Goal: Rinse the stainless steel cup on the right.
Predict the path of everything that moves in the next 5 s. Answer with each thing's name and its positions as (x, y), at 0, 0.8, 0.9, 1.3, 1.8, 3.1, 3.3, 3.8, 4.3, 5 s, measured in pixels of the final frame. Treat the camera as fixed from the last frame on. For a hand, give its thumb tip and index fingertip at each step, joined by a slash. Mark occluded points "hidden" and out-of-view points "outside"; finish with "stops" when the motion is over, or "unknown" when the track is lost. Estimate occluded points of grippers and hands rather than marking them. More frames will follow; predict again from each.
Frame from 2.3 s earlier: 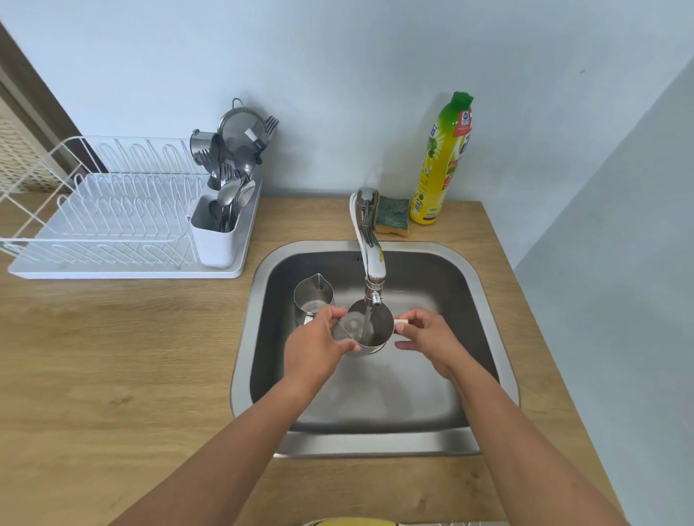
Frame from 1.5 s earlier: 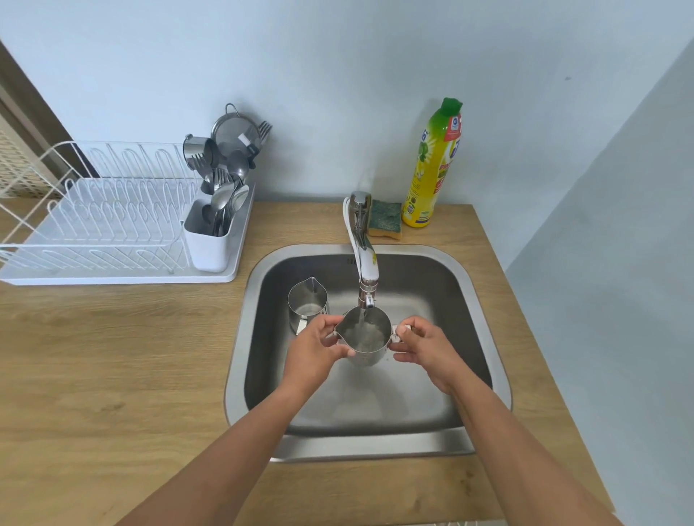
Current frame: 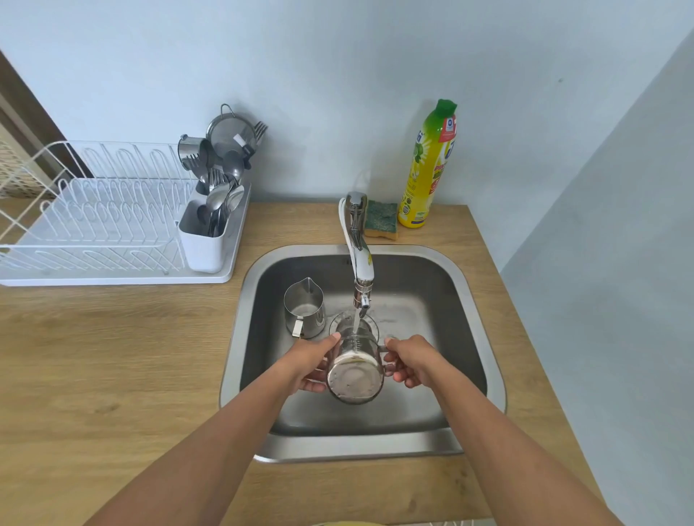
larger stainless steel cup with handle: (355, 367) (362, 366) (366, 364) (373, 344) (362, 325) (353, 355) (379, 348) (365, 342) (363, 339) (355, 344)
left hand: (339, 332)/(336, 355) (354, 356)/(347, 346) (354, 357)/(346, 340) (359, 358)/(352, 326) (357, 339)/(346, 304) (350, 344)/(327, 326) (364, 355)/(346, 331) (360, 357)/(341, 331) (355, 353)/(340, 327) (348, 346)/(336, 321)
right hand: (388, 344)/(390, 362) (393, 338)/(391, 354) (396, 336)/(394, 350) (403, 334)/(403, 342) (401, 325)/(395, 329) (380, 325)/(385, 336) (401, 323)/(409, 332) (394, 327)/(397, 334) (393, 329)/(395, 335) (388, 330)/(390, 335)

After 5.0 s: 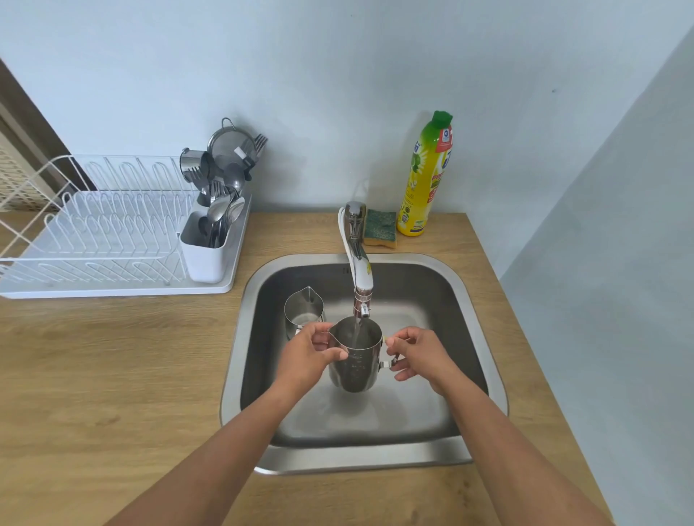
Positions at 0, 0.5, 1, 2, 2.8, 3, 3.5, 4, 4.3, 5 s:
larger stainless steel cup with handle: (356, 354) (356, 353) (356, 359) (356, 359) (357, 361) (356, 363) (357, 359) (352, 365) (356, 365) (357, 369)
left hand: (349, 356)/(336, 330) (348, 359)/(334, 334) (345, 335)/(341, 328) (345, 332)/(348, 339) (347, 354)/(338, 337) (341, 367)/(341, 341) (345, 364)/(341, 337) (346, 350)/(343, 337) (335, 326)/(328, 311) (340, 224)/(356, 201)
right hand: (388, 339)/(390, 344) (388, 341)/(389, 345) (389, 331)/(392, 342) (388, 330)/(393, 350) (386, 334)/(388, 351) (384, 344)/(384, 360) (382, 350)/(384, 358) (383, 346)/(381, 354) (395, 352)/(386, 357) (396, 351)/(392, 367)

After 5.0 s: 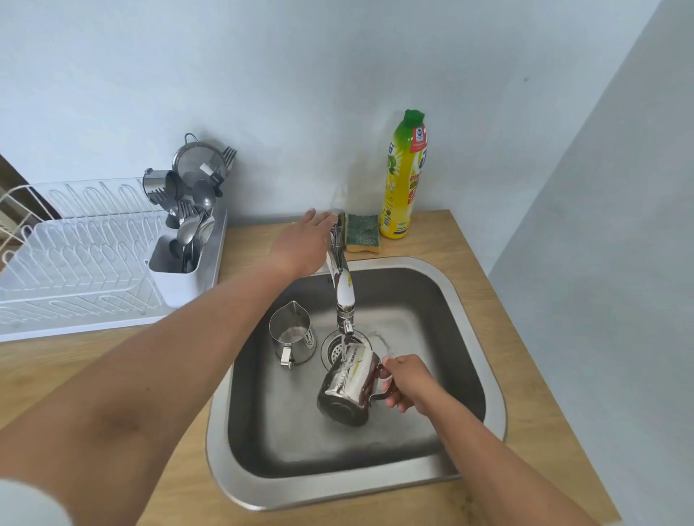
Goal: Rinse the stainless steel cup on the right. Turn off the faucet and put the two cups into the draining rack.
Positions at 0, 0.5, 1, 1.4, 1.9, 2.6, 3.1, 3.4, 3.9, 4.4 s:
larger stainless steel cup with handle: (349, 384) (355, 357) (355, 356) (359, 360) (360, 365) (379, 365) (395, 340) (389, 343) (392, 369) (399, 387)
smaller stainless steel cup with handle: (292, 333) (292, 333) (292, 333) (292, 333) (292, 333) (314, 358) (297, 347) (296, 351) (279, 354) (220, 399)
left hand: (318, 236)/(333, 209) (309, 259)/(334, 221) (309, 260)/(333, 221) (294, 283)/(293, 256) (295, 364)/(291, 368) (306, 353)/(310, 364) (291, 381)/(301, 365) (288, 389)/(293, 374) (292, 376)/(299, 363) (205, 388)/(204, 412)
right hand: (388, 361)/(385, 378) (397, 361)/(394, 370) (396, 359)/(395, 368) (400, 350)/(392, 366) (393, 352)/(385, 364) (392, 358)/(381, 366) (391, 379)/(389, 374) (409, 385)/(397, 380) (398, 374)/(395, 384) (424, 399)/(409, 413)

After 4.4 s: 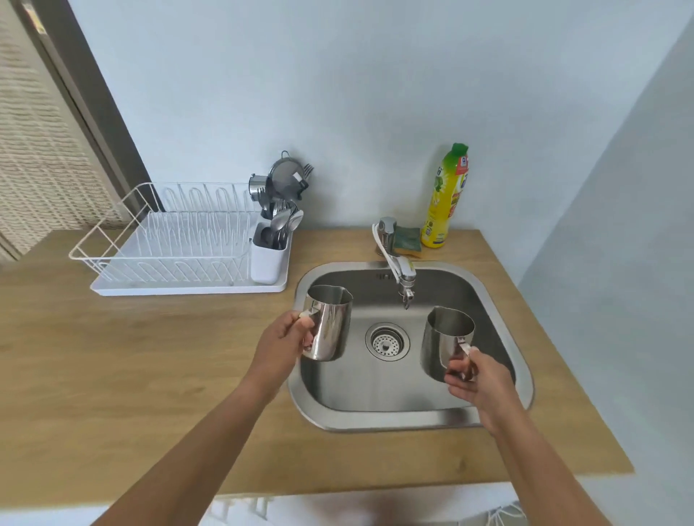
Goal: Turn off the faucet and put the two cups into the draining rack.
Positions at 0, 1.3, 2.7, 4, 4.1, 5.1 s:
larger stainless steel cup with handle: (448, 343) (182, 198) (198, 213) (196, 228) stops
smaller stainless steel cup with handle: (326, 322) (69, 208) (156, 216) (160, 233) stops
left hand: (307, 321)/(309, 335) (72, 228)/(79, 224) (151, 249)/(152, 250) (163, 226)/(155, 208) (163, 227)/(155, 206) (164, 228)/(154, 211)
right hand: (469, 352)/(456, 362) (189, 220)/(185, 232) (205, 245)/(206, 245) (180, 229)/(215, 211) (184, 226)/(214, 211) (196, 237)/(199, 212)

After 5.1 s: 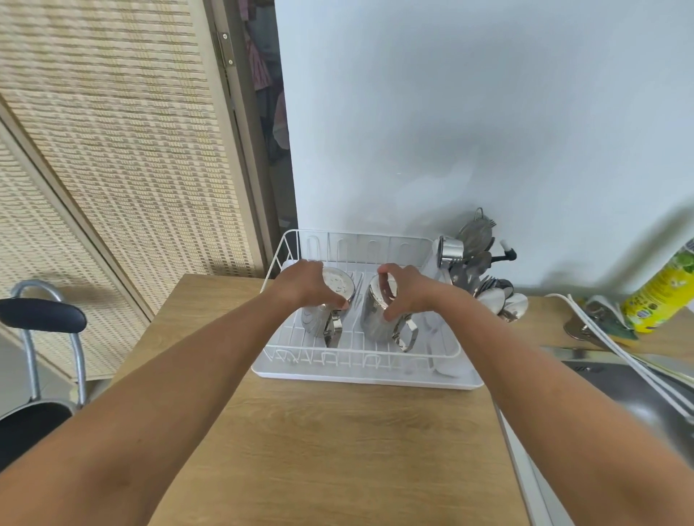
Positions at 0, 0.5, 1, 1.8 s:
left hand: (347, 306)/(321, 275) (343, 305)/(322, 262) (348, 319)/(352, 310) (338, 455)/(331, 417)
right hand: (388, 321)/(378, 281) (384, 317)/(389, 296) (414, 300)/(416, 290) (386, 465)/(399, 427)

